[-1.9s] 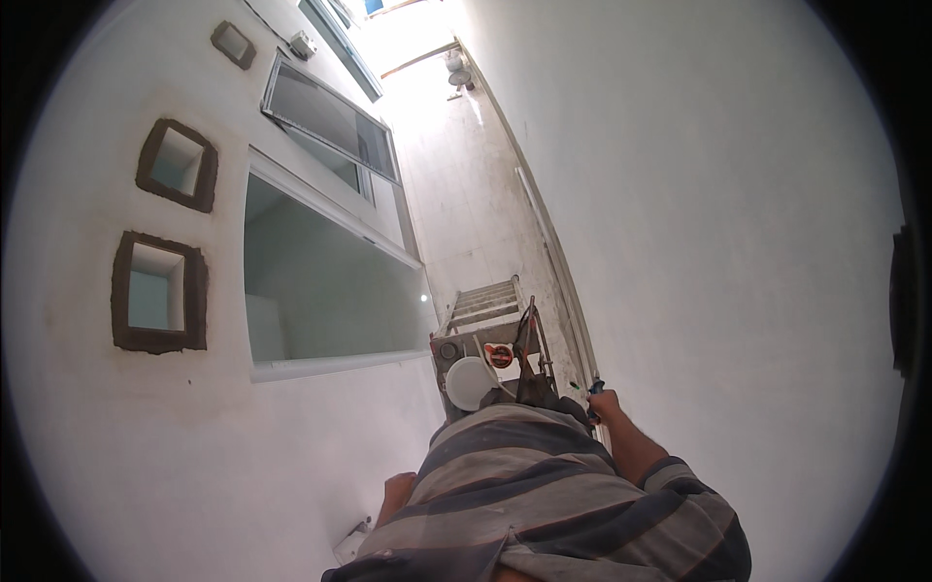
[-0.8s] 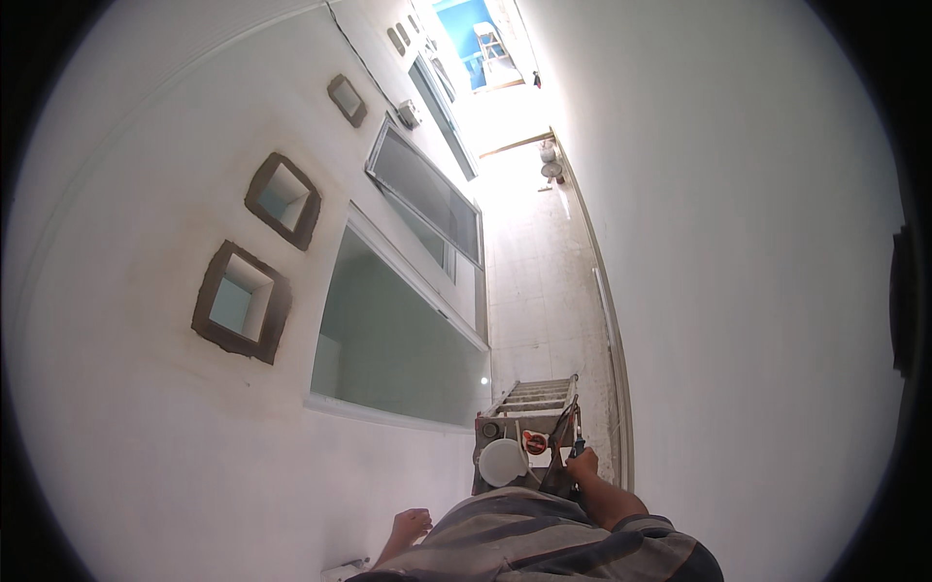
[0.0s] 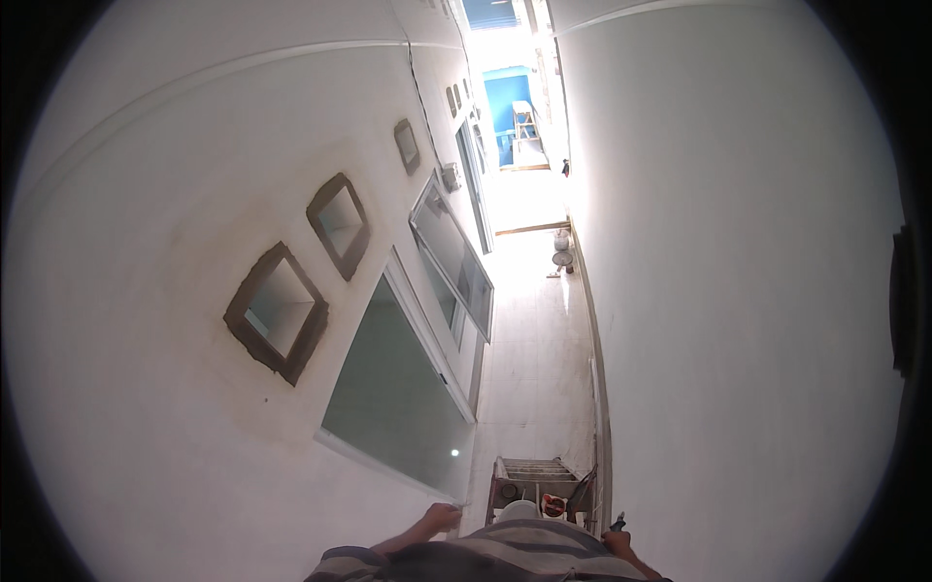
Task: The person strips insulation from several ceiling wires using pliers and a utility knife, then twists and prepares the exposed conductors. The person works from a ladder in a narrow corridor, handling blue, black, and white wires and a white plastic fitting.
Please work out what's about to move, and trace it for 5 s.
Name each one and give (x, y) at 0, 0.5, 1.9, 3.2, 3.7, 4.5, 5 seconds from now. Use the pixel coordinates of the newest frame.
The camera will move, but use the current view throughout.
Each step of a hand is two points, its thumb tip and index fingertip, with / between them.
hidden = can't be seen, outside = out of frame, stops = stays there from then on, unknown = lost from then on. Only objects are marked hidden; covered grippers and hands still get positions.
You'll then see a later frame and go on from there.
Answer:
left hand: (460, 512)/(462, 518) (462, 374)/(462, 366) unknown
right hand: (595, 531)/(597, 535) (606, 486)/(606, 486) unknown

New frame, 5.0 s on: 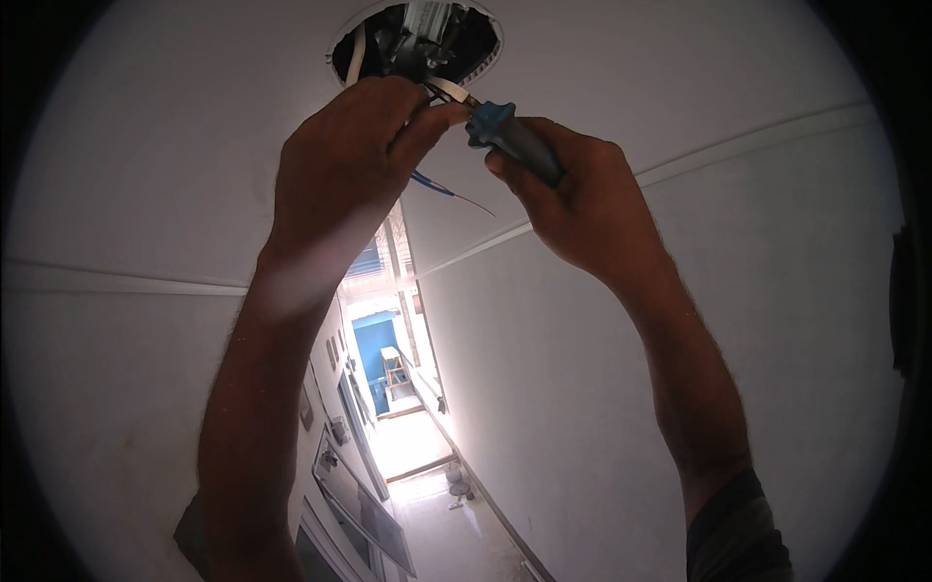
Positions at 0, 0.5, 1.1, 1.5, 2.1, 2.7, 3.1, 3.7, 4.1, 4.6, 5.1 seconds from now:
blue-handled cutting pliers: (494, 125) (501, 118) (574, 172) (585, 222) (484, 256) (470, 237) (463, 225) (466, 244) (464, 255) (466, 246) (478, 239)
white cable with blue and black wires: (409, 131) (395, 115) (452, 140) stops
white cable with blue and black wires: (417, 179) (417, 179) (417, 179) (407, 149) (408, 137) (409, 150) (406, 142) (391, 151) (404, 166) (403, 161) (401, 152)
left hand: (454, 123)/(417, 119) (461, 114)/(384, 129) (343, 182)/(334, 144) (393, 230)/(411, 212) (442, 194)/(456, 187) (448, 196)/(458, 189) (452, 185)/(458, 182) (432, 211)/(442, 201) (424, 225)/(437, 201) (433, 219)/(440, 203) (449, 228)/(428, 210)
right hand: (501, 164)/(508, 149) (502, 162)/(511, 135) (550, 201)/(558, 204) (569, 254)/(570, 247) (471, 292)/(478, 252) (455, 267)/(469, 234) (445, 251)/(460, 217) (458, 280)/(463, 270) (457, 279)/(464, 278) (458, 275)/(462, 287) (468, 270)/(475, 270)

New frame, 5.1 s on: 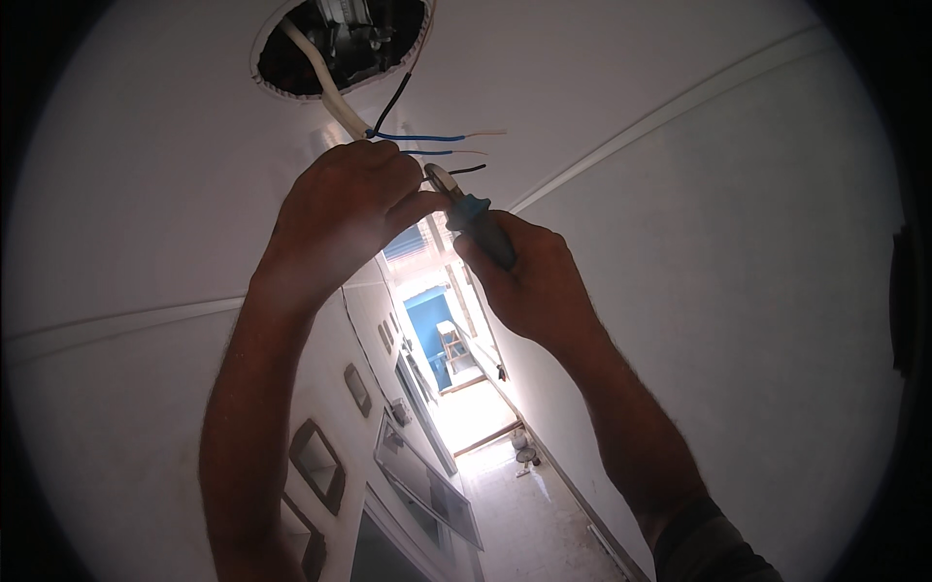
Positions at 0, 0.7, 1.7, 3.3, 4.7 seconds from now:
blue-handled cutting pliers: (469, 212) (472, 207) (526, 269) (685, 574) outside
left hand: (432, 208)/(404, 194) (438, 199)/(405, 187) (448, 185)/(406, 171) (365, 453)/(384, 436) outside
right hand: (462, 248)/(474, 246) (468, 243)/(473, 220) (510, 292)/(510, 294) (671, 580)/outside outside

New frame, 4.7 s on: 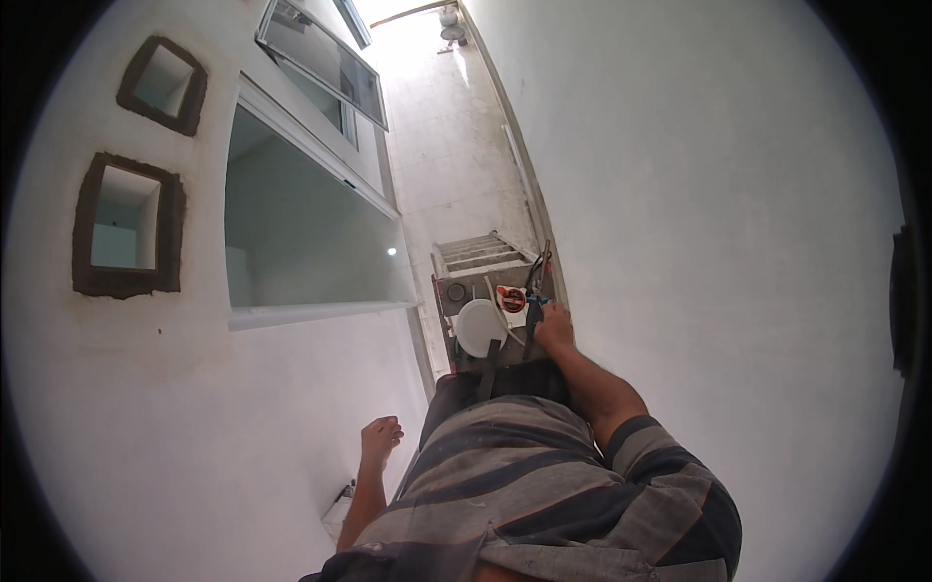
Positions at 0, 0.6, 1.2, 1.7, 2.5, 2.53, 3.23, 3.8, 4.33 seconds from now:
round white light fitting: (479, 327) (479, 327) (479, 329) (468, 357) (444, 392) (443, 392) (442, 387) (451, 356) (467, 304)
green-handled pliers: hidden hidden hidden (462, 316) (462, 316) (462, 316) (469, 316) (512, 275) (589, 281)
left hand: (394, 418)/(397, 419) (444, 338)/(443, 339) (461, 333)/(459, 331) (440, 366)/(442, 365) (422, 408)/(421, 407) (421, 409)/(421, 408) (420, 406)/(420, 404) (417, 369)/(417, 364) (440, 309)/(439, 303)
right hand: (540, 322)/(546, 307) (557, 315)/(560, 312) (555, 316)/(559, 312) (556, 315)/(559, 311) (495, 341)/(495, 333) (491, 342)/(492, 335) (479, 339)/(490, 333) (536, 276)/(531, 267) (551, 283)/(538, 265)

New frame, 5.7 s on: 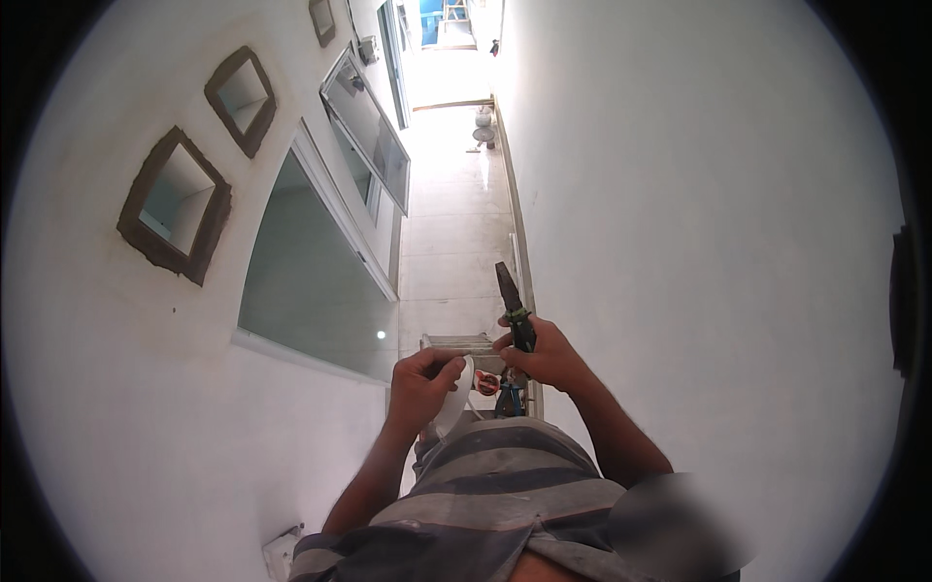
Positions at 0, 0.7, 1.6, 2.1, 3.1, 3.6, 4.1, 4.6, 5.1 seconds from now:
round white light fitting: (457, 396) (460, 366) (459, 372) (460, 370) (460, 376) (461, 372) (422, 384) (393, 439) (402, 440)
green-handled pliers: (517, 316) (492, 350) (481, 348) (477, 347) (480, 354) (476, 354) (472, 351) (463, 386) (464, 383)
left hand: (461, 361)/(461, 357) (446, 340)/(450, 344) (456, 341)/(460, 345) (455, 343)/(457, 349) (457, 345)/(459, 352) (455, 348)/(456, 355) (403, 365)/(408, 373) (368, 435)/(371, 438) (386, 438)/(390, 441)
right hand: (503, 348)/(500, 340) (495, 379)/(493, 373) (485, 380)/(486, 369) (486, 376)/(485, 359) (479, 384)/(481, 389) (477, 384)/(481, 380) (474, 381)/(479, 380) (456, 417)/(471, 413) (449, 429)/(463, 413)

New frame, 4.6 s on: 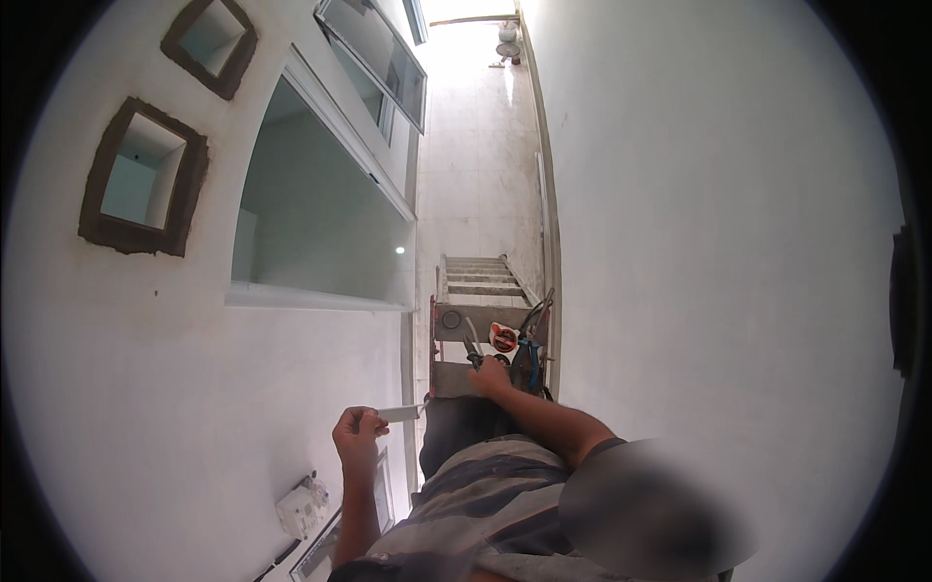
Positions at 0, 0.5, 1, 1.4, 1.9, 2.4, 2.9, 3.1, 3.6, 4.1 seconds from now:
blue-handled cutting pliers: (529, 354) (529, 354) (529, 354) (524, 353) (524, 350) (533, 355) (461, 358) stops
round white light fitting: (398, 413) (407, 414) (410, 407) (417, 400) (413, 401) (413, 402) (405, 403) (410, 412) (413, 401) (426, 395)
left hand: (370, 410)/(374, 413) (390, 412)/(394, 415) (394, 403)/(397, 407) (400, 401)/(403, 405) (399, 401)/(402, 405) (398, 402)/(402, 406) (390, 405)/(393, 408) (392, 404)/(395, 407) (396, 396)/(399, 400) (409, 391)/(412, 391)
right hand: (470, 370)/(486, 365) (462, 383)/(478, 365) (475, 379)/(484, 366) (521, 363)/(532, 358) (533, 356)/(535, 356) (529, 360)/(539, 361) (467, 361)/(476, 357) (497, 354)/(504, 355) (522, 362)/(528, 364) (527, 360)/(534, 360)

